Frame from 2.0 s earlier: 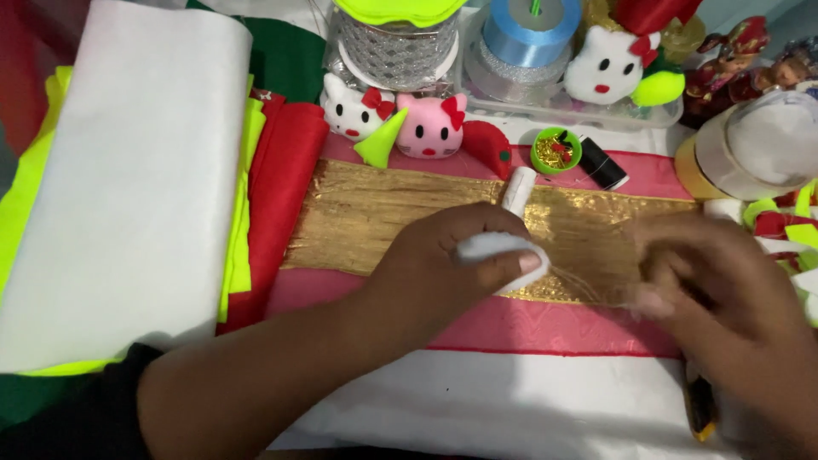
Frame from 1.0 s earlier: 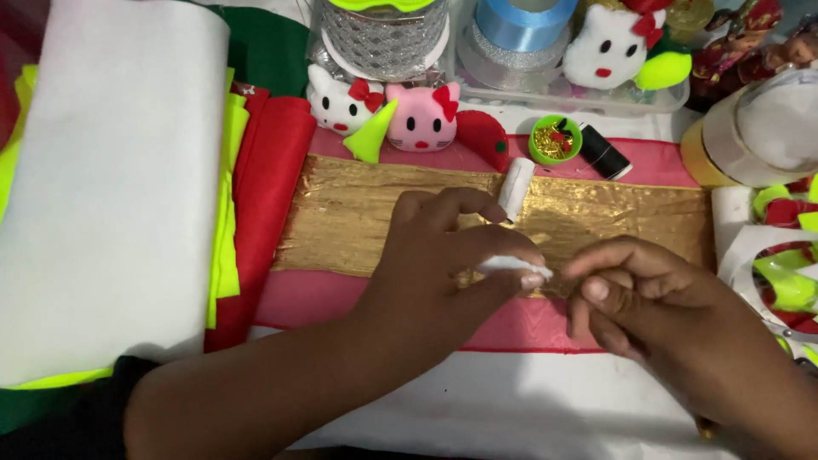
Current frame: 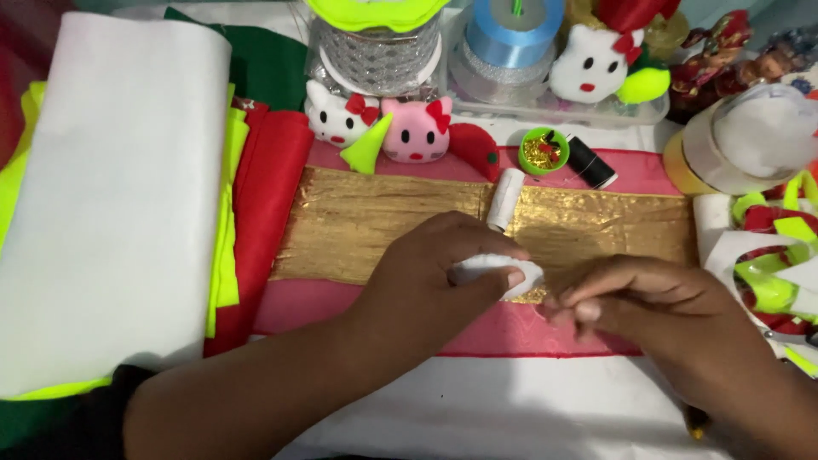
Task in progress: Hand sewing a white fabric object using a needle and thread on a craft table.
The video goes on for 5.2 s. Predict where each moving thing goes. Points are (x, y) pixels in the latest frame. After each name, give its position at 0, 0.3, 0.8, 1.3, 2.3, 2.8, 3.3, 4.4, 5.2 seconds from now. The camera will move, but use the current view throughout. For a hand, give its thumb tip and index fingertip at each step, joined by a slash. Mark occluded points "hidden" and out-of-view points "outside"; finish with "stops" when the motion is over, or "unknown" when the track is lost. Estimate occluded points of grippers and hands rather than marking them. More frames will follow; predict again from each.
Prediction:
small white felt piece: (501, 272) (506, 277) (506, 288) (507, 288) (526, 290) (513, 281) (532, 303) (512, 286) (518, 297)
sewing needle with white thread: hidden hidden (536, 312) (543, 307) (547, 305) (547, 313) (561, 290) (809, 153) hidden
left hand: (515, 277)/(522, 256) (519, 284)/(524, 265) (528, 296)/(525, 291) (527, 296)/(527, 293) (521, 308)/(539, 292) (525, 293)/(527, 285) (534, 320)/(548, 302) (519, 291)/(527, 279) (525, 308)/(536, 297)
right hand: (583, 308)/(568, 307) (566, 331)/(551, 325) (554, 329)/(536, 323) (557, 327)/(539, 323) (559, 325)/(540, 325) (545, 375)/(569, 324) (566, 334)/(562, 278) (767, 196)/(785, 114) (666, 264)/(652, 248)

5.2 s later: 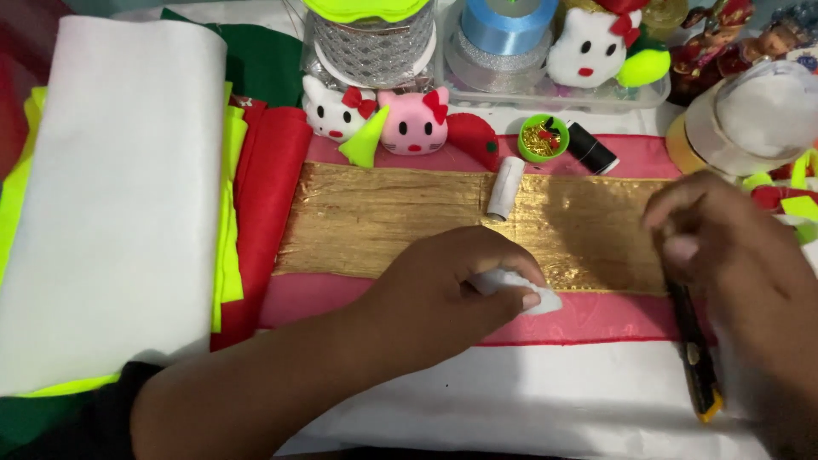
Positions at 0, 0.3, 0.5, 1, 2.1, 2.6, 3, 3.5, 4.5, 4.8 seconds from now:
small white felt piece: (519, 287) (524, 297) (529, 304) (524, 296) (525, 299) (526, 300) (525, 299) (525, 300) (516, 296) (512, 285)
left hand: (526, 297)/(537, 286) (527, 306)/(549, 299) (536, 315)/(552, 306) (523, 302)/(545, 294) (531, 308)/(550, 299) (530, 308)/(550, 299) (528, 309)/(547, 300) (540, 309)/(547, 301) (536, 285)/(538, 291) (528, 273)/(531, 272)
right hand: (669, 249)/(654, 234) (612, 300)/(586, 295) (626, 298)/(592, 304) (599, 304)/(574, 287) (605, 294)/(575, 290) (607, 292)/(574, 287) (608, 294)/(574, 288) (606, 296)/(570, 289) (569, 292)/(550, 258) (565, 284)/(549, 224)

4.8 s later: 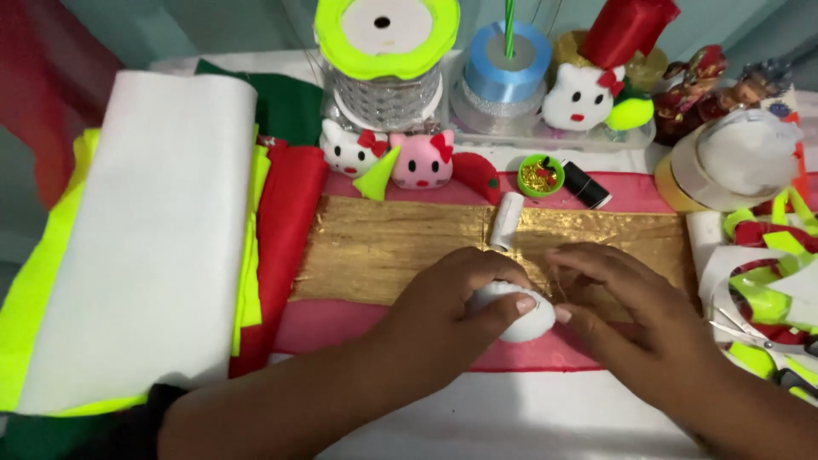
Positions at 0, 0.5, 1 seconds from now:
small white felt piece: (514, 312) (494, 282) (499, 282)
left hand: (528, 301)/(531, 300) (510, 277)/(509, 265) (514, 280)/(512, 260)
right hand: (563, 312)/(547, 255) (553, 296)/(523, 222) (532, 313)/(524, 266)

